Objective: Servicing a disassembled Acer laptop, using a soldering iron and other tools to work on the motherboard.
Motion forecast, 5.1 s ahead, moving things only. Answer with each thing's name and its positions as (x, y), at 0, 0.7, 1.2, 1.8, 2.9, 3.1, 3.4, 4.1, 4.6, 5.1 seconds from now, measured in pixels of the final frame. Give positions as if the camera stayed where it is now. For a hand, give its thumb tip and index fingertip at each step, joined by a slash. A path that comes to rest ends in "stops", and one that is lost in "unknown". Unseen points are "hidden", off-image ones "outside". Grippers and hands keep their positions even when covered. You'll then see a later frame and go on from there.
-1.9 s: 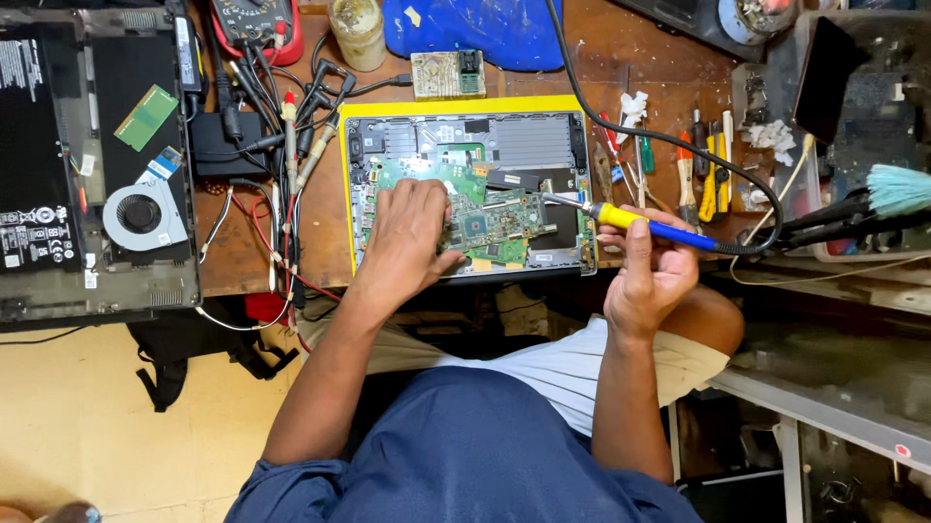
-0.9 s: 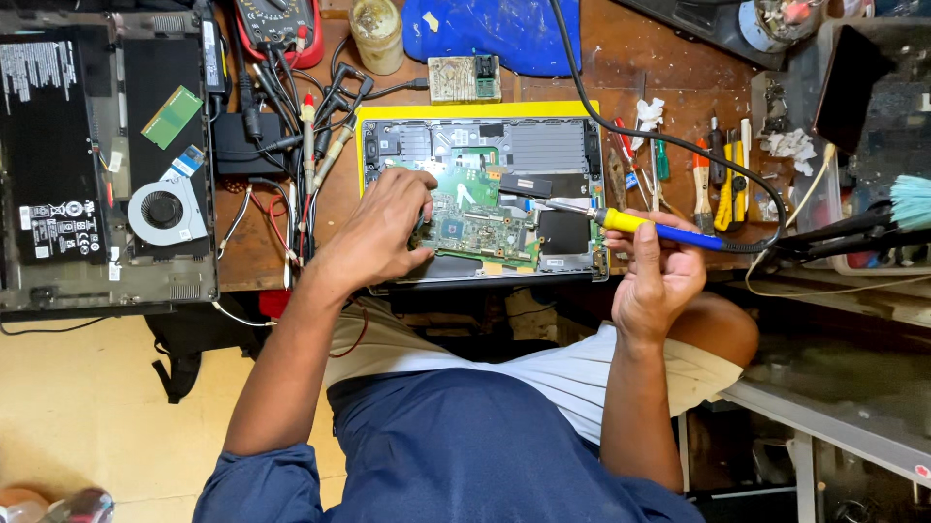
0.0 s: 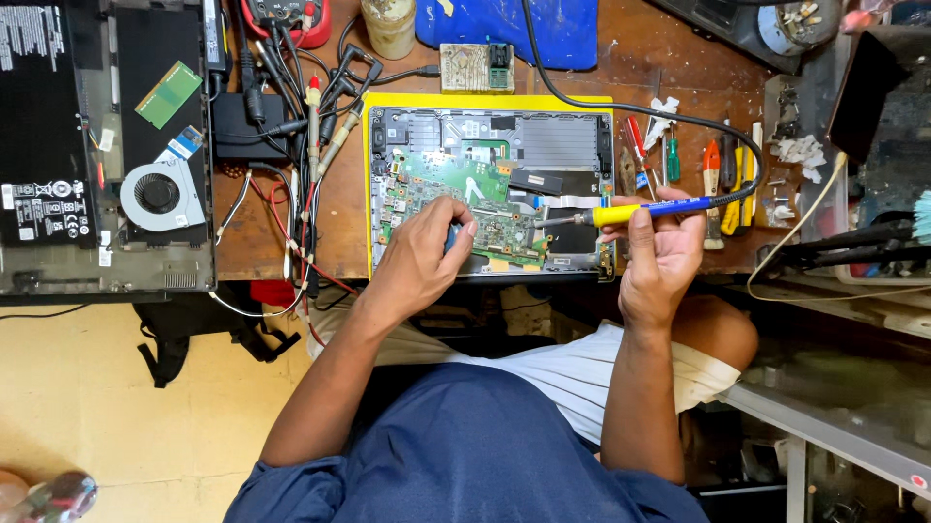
yellow and blue soldering iron: (623, 214) (628, 191) (633, 189) (623, 185) (623, 230) (614, 249) (615, 232) (605, 199) (597, 198) (592, 199)
small blue solder spool: (452, 235) (376, 99) hidden hidden hidden hidden hidden hidden hidden hidden
left hand: (471, 226)/(466, 224) (396, 84)/(388, 86) outside outside (496, 230)/(492, 227) (495, 229)/(493, 227) (497, 231)/(493, 230) (496, 231)/(493, 232) (495, 235)/(491, 234) (495, 239)/(492, 239)
right hand: (643, 209)/(662, 192) (653, 192)/(669, 186) (660, 188)/(675, 185) (646, 188)/(658, 180) (641, 222)/(653, 226) (630, 240)/(646, 243) (634, 221)/(650, 230) (618, 181)/(630, 185) (611, 174)/(622, 178) (603, 171)/(613, 179)

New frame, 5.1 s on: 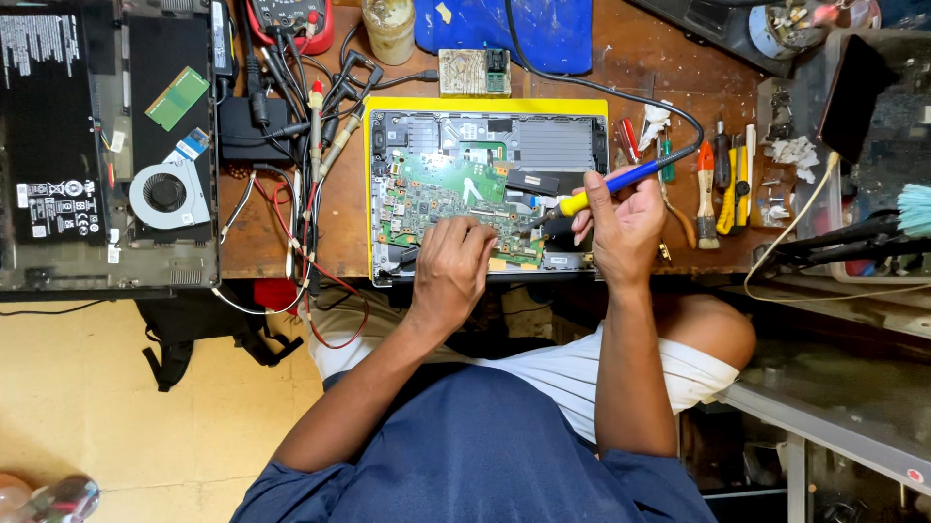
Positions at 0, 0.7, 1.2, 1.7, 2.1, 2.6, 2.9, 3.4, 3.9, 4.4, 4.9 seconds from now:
yellow and blue soldering iron: (583, 200) (583, 199) (583, 201) (584, 202) (582, 203) (584, 202) (585, 204) (597, 210) (603, 231) (619, 229) (615, 214)
right hand: (593, 174)/(603, 181) (592, 172)/(602, 179) (595, 175)/(603, 181) (593, 176)/(602, 182) (593, 178)/(604, 182) (595, 179)/(606, 183) (595, 182)/(604, 186) (607, 192)/(617, 195) (612, 221)/(622, 227) (622, 222)/(631, 226) (617, 212)/(621, 215)

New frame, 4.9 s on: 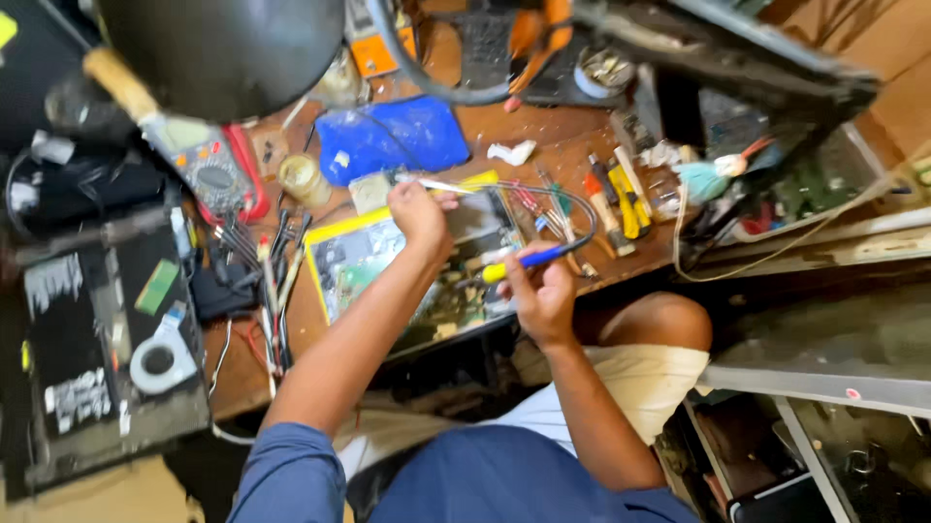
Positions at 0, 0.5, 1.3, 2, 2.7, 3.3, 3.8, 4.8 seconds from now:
yellow and blue soldering iron: (506, 267) (493, 260) (481, 265) stops
metal tweezers: (441, 186) (346, 342) (431, 367) (438, 368) stops
left hand: (418, 186)/(416, 184) (357, 327)/(365, 315) (437, 349)/(432, 331) (443, 354)/(433, 342) (446, 350)/(439, 350) stops
right hand: (505, 265)/(513, 266) (495, 243)/(507, 241) (476, 263)/(491, 247) stops

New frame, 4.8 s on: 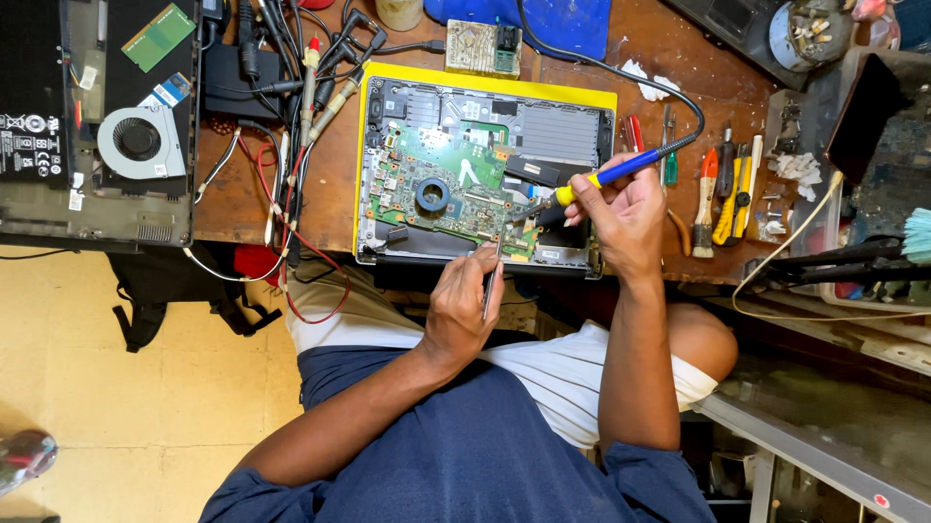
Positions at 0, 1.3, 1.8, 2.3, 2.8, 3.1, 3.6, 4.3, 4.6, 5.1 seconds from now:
yellow and blue soldering iron: (579, 189) (603, 185) (610, 177) (593, 215) (589, 228) (560, 238) (589, 186) (577, 177) stops
metal tweezers: (490, 279) (481, 282) (479, 249) (481, 231) (442, 145) (465, 199) (483, 234) stops
left hand: (503, 267)/(498, 265) (494, 266)/(490, 264) (491, 232)/(487, 232) (490, 212)/(484, 212) (459, 161)/(465, 151) (472, 191)/(474, 192) (495, 216)/(492, 214) stops
right hand: (579, 180)/(602, 172) (603, 176)/(626, 170) (621, 166)/(642, 164) (595, 217)/(623, 220) (589, 234)/(618, 239) (552, 241)/(579, 248) (594, 181)/(614, 182) (579, 170)/(600, 169) stops

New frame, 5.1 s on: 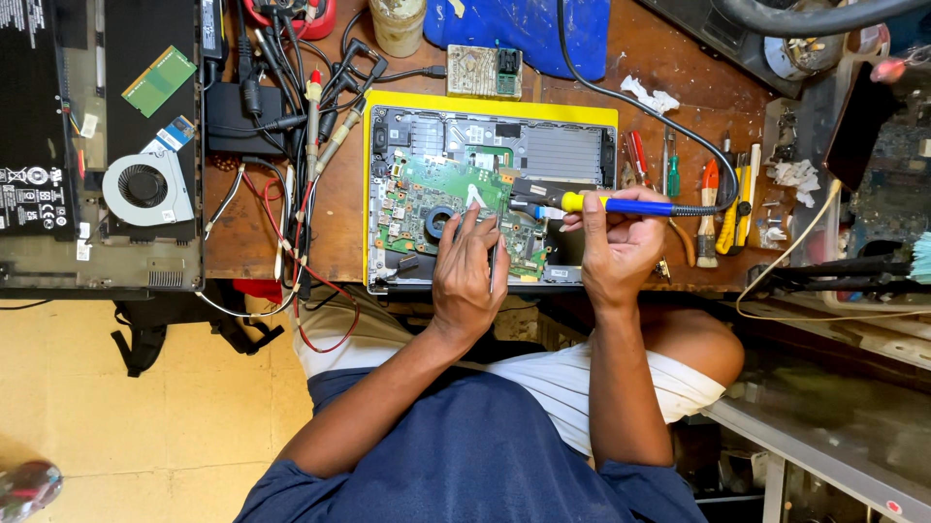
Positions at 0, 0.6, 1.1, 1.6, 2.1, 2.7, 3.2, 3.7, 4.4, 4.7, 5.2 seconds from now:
yellow and blue soldering iron: (588, 203) (576, 225) (573, 227) (570, 227) (569, 227) (596, 247) (561, 263) (547, 260) stops
metal tweezers: (495, 253) (491, 254) (491, 254) (491, 255) (490, 254) (434, 172) (468, 157) (471, 164) stops
left hand: (502, 240)/(499, 236) (503, 241)/(499, 237) (503, 242)/(499, 238) (504, 240)/(499, 238) (503, 243)/(498, 239) (441, 173)/(445, 169) (482, 169)/(484, 163) (478, 171)/(485, 170) (483, 176)/(487, 175) stops
right hand: (590, 196)/(612, 197) (572, 225)/(599, 224) (570, 227)/(595, 226) (564, 226)/(591, 228) (562, 226)/(590, 228) (592, 252)/(628, 256) (549, 265)/(577, 265) (538, 263)/(549, 259) stops

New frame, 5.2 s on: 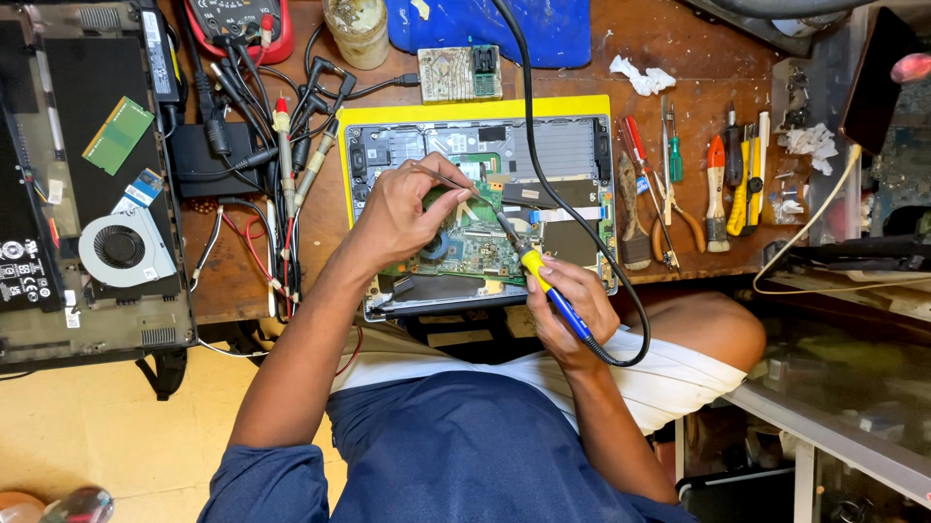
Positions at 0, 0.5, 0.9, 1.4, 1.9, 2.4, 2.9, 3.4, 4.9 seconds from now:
yellow and blue soldering iron: (538, 269) (537, 269) (538, 269) (543, 268) (538, 268) (539, 269) (539, 270) (549, 273) (572, 194)
metal tweezers: (449, 182) (450, 181) (450, 179) (450, 179) (450, 180) (451, 180) (451, 181) (450, 181) (350, 259)
left hand: (468, 195)/(468, 190) (464, 192)/(469, 188) (464, 192)/(469, 186) (464, 191)/(469, 189) (466, 192)/(470, 188) (468, 192)/(471, 189) (469, 192)/(471, 186) (468, 192)/(471, 188) (360, 229)/(369, 216)
right hand: (528, 277)/(538, 273) (530, 277)/(538, 273) (531, 276)/(538, 272) (534, 271)/(542, 269) (530, 274)/(538, 271) (531, 275)/(538, 272) (531, 275)/(538, 271) (539, 281)/(549, 277) (584, 208)/(587, 185)

